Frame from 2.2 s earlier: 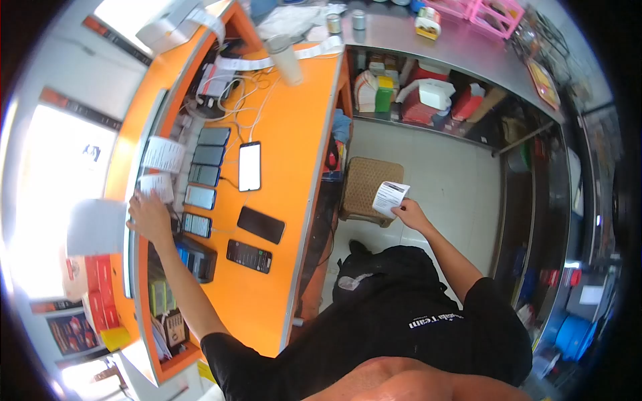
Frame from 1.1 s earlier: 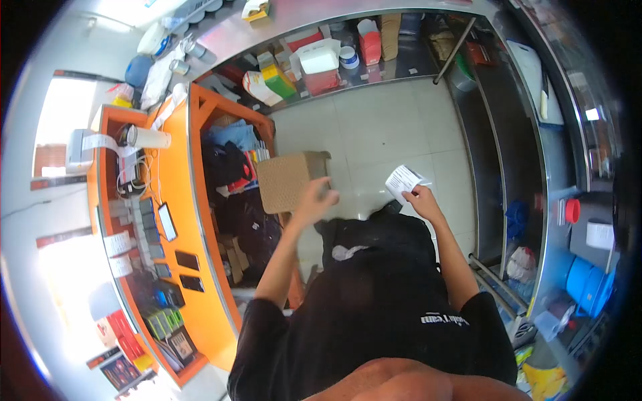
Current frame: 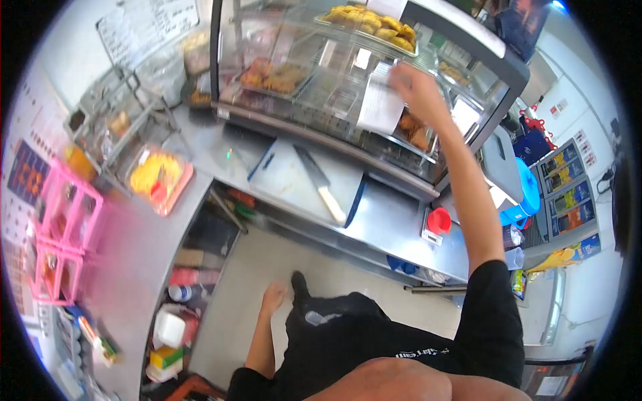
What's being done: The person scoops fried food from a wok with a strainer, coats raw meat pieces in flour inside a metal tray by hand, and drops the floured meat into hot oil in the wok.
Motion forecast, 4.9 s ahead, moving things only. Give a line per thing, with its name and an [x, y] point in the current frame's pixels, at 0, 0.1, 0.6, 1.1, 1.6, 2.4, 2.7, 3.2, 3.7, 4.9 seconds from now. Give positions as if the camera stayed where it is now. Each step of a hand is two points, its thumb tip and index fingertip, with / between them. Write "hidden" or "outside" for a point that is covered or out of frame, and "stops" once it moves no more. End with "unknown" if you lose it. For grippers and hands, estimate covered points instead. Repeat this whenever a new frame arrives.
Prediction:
white paper receipt: [380, 103] [396, 38] outside outside outside [417, 4] [417, 4] hidden hidden hidden
left hand: [285, 290]/[283, 288] [271, 298]/[269, 298] [285, 327]/[283, 329] [340, 333]/[339, 334] [317, 341]/[317, 342] [231, 341]/[231, 341] [234, 328]/[235, 326] [236, 324]/[237, 322] [261, 345]/[262, 346] [270, 338]/[274, 339]
right hand: [395, 79]/[393, 74] [410, 15]/[411, 10] outside outside outside [276, 262]/[271, 256] [229, 254]/[224, 251] [232, 252]/[233, 252] [234, 234]/[232, 227] [244, 206]/[243, 201]

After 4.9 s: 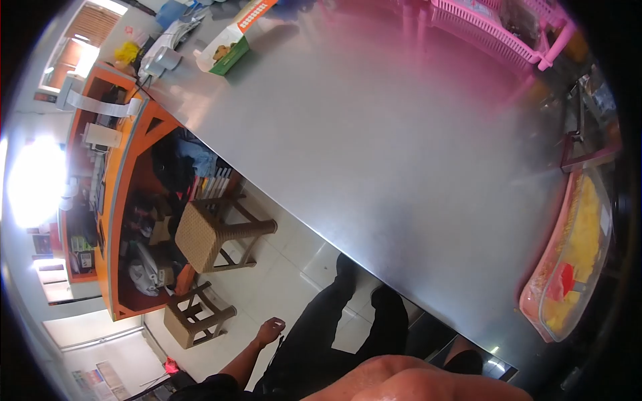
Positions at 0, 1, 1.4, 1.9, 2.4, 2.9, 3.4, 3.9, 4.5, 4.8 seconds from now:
green sauce sachet bag: hidden [328, 320] [308, 306] [314, 298] [277, 319] [180, 363] [92, 337] [34, 219] [61, 102] [90, 96]
green sauce sachet bag: hidden [397, 237] [450, 219] [477, 265] hidden hidden hidden hidden hidden hidden
left hand: [285, 326]/[283, 325] [321, 312]/[321, 309] [295, 294]/[297, 296] [304, 291]/[306, 291] [269, 314]/[270, 313] [157, 335]/[167, 333] [62, 293]/[73, 305] [23, 161]/[30, 153] [59, 111]/[51, 92] [89, 77]/[90, 70]
right hand: [472, 307]/[479, 304] [364, 295]/[367, 294] [432, 229]/[446, 224] [488, 272]/[495, 268] [363, 303]/[373, 292] [179, 367]/[184, 356] [81, 363]/[76, 340] [36, 226]/[31, 206] [67, 82]/[69, 83] [97, 62]/[100, 65]

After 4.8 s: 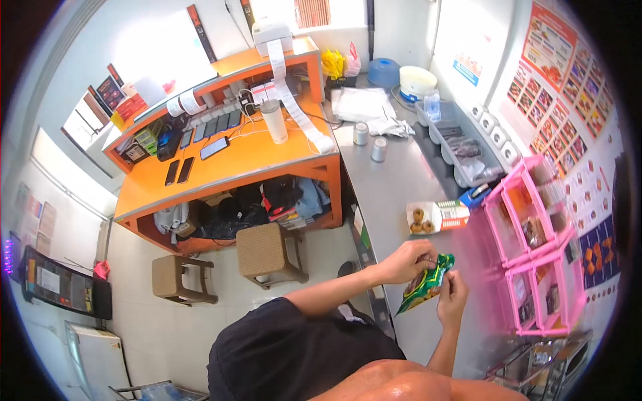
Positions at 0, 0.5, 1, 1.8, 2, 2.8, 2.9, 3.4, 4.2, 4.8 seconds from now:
green sauce sachet bag: [425, 284] [404, 217] [413, 177] [414, 159] [406, 164] [409, 176] [411, 168] [446, 99] [458, 114] [458, 114]
small orange sauce sachet: hidden hidden hidden hidden hidden hidden hidden [467, 159] [463, 204] hidden
left hand: [431, 267]/[432, 260] [410, 199]/[406, 197] [405, 146]/[402, 146] [392, 138]/[401, 143] [391, 149]/[407, 159] [397, 159]/[402, 165] [399, 155]/[406, 163] [441, 91]/[447, 99] [447, 158]/[448, 162] [446, 221]/[447, 218]
right hand: [442, 276]/[443, 284] [412, 217]/[416, 220] [431, 182]/[435, 183] [420, 138]/[422, 139] [411, 132]/[411, 131] [413, 164]/[415, 162] [422, 154]/[424, 152] [473, 165]/[473, 167] [462, 207]/[466, 208] [408, 313]/[410, 313]

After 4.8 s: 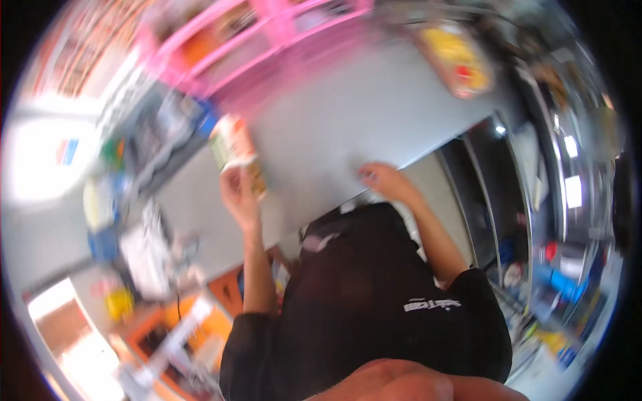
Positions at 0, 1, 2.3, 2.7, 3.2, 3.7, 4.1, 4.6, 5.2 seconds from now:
left hand: [245, 172]/[240, 168] [461, 212]/[456, 210] [490, 363]/[490, 361] [520, 349]/[520, 346] [521, 329]/[519, 329] [563, 299]/[562, 297] [571, 281]/[569, 280] [594, 235]/[593, 233] [587, 197]/[585, 198]
right hand: [366, 181]/[364, 174] [513, 312]/[512, 310] [484, 382]/[483, 380] [481, 375]/[479, 375] [543, 351]/[544, 350] [543, 323]/[542, 323] [583, 272]/[583, 271] [579, 256]/[578, 258] [602, 171]/[602, 171]

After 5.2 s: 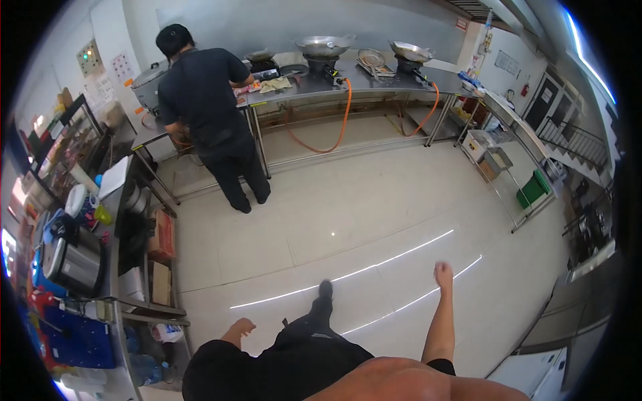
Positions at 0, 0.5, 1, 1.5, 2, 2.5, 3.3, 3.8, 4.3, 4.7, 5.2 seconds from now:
small mesh skimmer: hidden [373, 60] [373, 60] [373, 60] [377, 46] [387, 63] [416, 48] [404, 50] [420, 45] [404, 51] [401, 46]
left hand: [256, 327]/[252, 330] [354, 171]/[353, 172] [381, 110]/[380, 114] [374, 67]/[378, 72] [374, 71]/[371, 70] [378, 72]/[374, 71] [383, 77]/[381, 76] [390, 73]/[387, 73] stops
right hand: [438, 264]/[437, 265] [407, 278]/[406, 285] [425, 129]/[424, 132] [381, 66]/[381, 69] [390, 57]/[389, 58] [404, 70]/[402, 70] [432, 47]/[432, 48] [423, 47]/[424, 48] [429, 44]/[429, 45] [417, 51]/[417, 52] [420, 44]/[420, 45]

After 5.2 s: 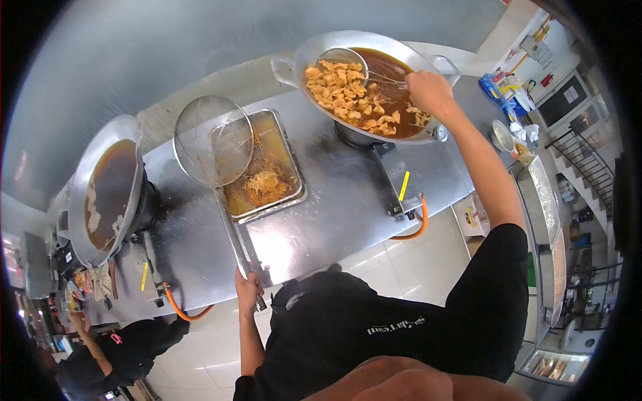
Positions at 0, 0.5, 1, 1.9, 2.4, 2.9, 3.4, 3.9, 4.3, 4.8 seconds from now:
large long-handled mesh strainer: [214, 141] [213, 143] [213, 144] [215, 144] [213, 143] [209, 149] [216, 164] [214, 138] stops
small mesh skimmer: [342, 67] [378, 106] [358, 82] [426, 90] [389, 88] [374, 92] [379, 102] [395, 103] [360, 72] [354, 71]
left hand: [255, 274]/[250, 265] [254, 274]/[251, 266] [255, 272]/[252, 265] [253, 266]/[254, 267] [251, 262]/[255, 264] [245, 260]/[255, 261] [244, 259]/[253, 258] [240, 257]/[251, 257] [243, 257]/[253, 259] [248, 257]/[257, 259]
right hand: [413, 86]/[416, 87] [432, 116]/[440, 120] [436, 107]/[438, 106] [458, 102]/[463, 103] [453, 117]/[457, 117] [445, 122]/[455, 127] [438, 131]/[448, 133] [446, 115]/[456, 120] [427, 99]/[431, 99] [430, 109]/[431, 106]

